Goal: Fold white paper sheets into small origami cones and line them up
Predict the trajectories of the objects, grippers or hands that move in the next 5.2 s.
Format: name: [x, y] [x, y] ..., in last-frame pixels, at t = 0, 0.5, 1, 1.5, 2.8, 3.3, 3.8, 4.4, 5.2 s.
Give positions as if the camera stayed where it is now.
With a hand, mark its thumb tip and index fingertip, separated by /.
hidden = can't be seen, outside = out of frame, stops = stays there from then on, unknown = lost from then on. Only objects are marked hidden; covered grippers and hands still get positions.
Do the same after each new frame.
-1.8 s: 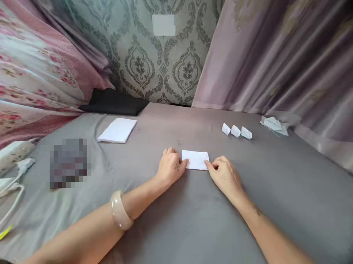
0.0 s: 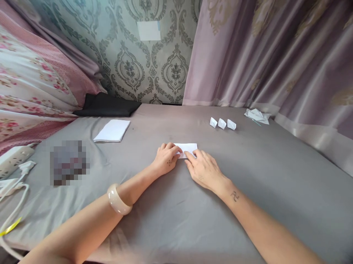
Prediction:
white folded paper sheet: [186, 150] [186, 150] [189, 150] [198, 147] [193, 157] [193, 155] [191, 151] stops
left hand: [178, 154]/[182, 153] [173, 155]/[182, 154] [187, 160]/[185, 156] [186, 147]/[188, 148] [182, 161]/[192, 154] [184, 162]/[189, 160] [184, 153]/[183, 157] [184, 149]/[182, 158] [184, 149]/[181, 158]
right hand: [188, 161]/[186, 153] [185, 165]/[184, 157] [203, 155]/[204, 162] [202, 153]/[205, 138] [207, 165]/[192, 148] [202, 165]/[194, 159] [199, 149]/[199, 158] [198, 148]/[200, 154] [198, 149]/[200, 156]

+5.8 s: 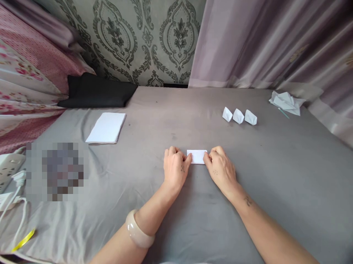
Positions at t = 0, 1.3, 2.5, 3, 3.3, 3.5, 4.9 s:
white folded paper sheet: [197, 156] [197, 159] [198, 157] [192, 143] [186, 145] [186, 144] [181, 145]
left hand: [189, 155]/[186, 165] [185, 161]/[193, 156] [190, 162]/[187, 153] [183, 149]/[186, 150] [175, 155]/[184, 144] [175, 157]/[184, 144] [176, 156]/[179, 156]
right hand: [206, 154]/[208, 161] [191, 179]/[191, 162] [208, 170]/[210, 164] [203, 154]/[197, 146] [199, 155]/[193, 155] [198, 155]/[195, 148] [192, 153]/[188, 154]

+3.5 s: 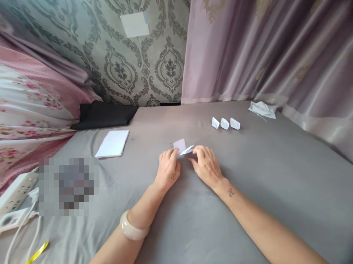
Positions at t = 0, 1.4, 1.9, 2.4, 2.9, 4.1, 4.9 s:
left hand: [174, 161]/[181, 150] [175, 161]/[178, 161] [174, 160]/[176, 160] [175, 158]/[176, 160] [175, 158]/[176, 160] [176, 158]/[176, 161] [175, 157]/[182, 155]
right hand: [193, 157]/[190, 152] [189, 157]/[186, 159] [188, 155]/[188, 159] [189, 155]/[189, 159] [188, 155]/[189, 159] [188, 155]/[189, 158] [191, 155]/[191, 157]

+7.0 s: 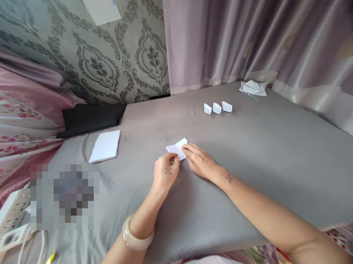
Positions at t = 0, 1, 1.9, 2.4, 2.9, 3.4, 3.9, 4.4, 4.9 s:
left hand: [176, 159]/[179, 157] [180, 156]/[182, 157] [180, 150]/[179, 156] [177, 150]/[175, 153] [175, 149]/[176, 152] [175, 149]/[176, 153] [175, 150]/[178, 147] [184, 167]/[182, 152] [170, 164]/[166, 152]
right hand: [189, 156]/[180, 155] [194, 157]/[185, 162] [197, 155]/[184, 158] [194, 157]/[183, 160] stops

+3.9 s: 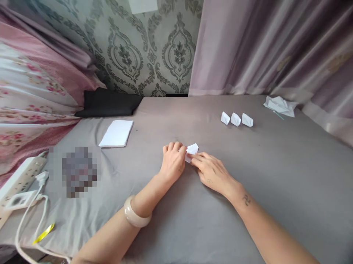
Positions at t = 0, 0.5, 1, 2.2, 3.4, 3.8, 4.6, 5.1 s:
left hand: [184, 154]/[187, 151] [190, 174]/[191, 158] [176, 167]/[174, 154] [177, 153]/[179, 149] [188, 158]/[190, 148] [189, 159]/[188, 143] [189, 159]/[188, 143] [190, 159]/[192, 159]
right hand: [201, 167]/[190, 166] [200, 167]/[187, 163] [201, 168]/[188, 166] [200, 166]/[187, 163] [203, 150]/[197, 146] [203, 152]/[196, 147] [196, 149]/[195, 146] [192, 152]/[190, 148]

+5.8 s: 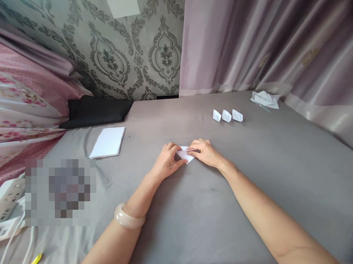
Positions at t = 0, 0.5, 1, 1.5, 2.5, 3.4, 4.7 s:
left hand: [187, 161]/[184, 151] [184, 154]/[182, 152] [180, 151]/[182, 153] [179, 153]/[182, 155] [178, 163]/[182, 161] [183, 151]/[179, 148] [183, 157]/[183, 160]
right hand: [189, 152]/[186, 153] [193, 152]/[189, 152] [198, 152]/[194, 154] [199, 154]/[193, 155] [187, 161]/[185, 150] [194, 151]/[197, 147] [201, 154]/[198, 158]

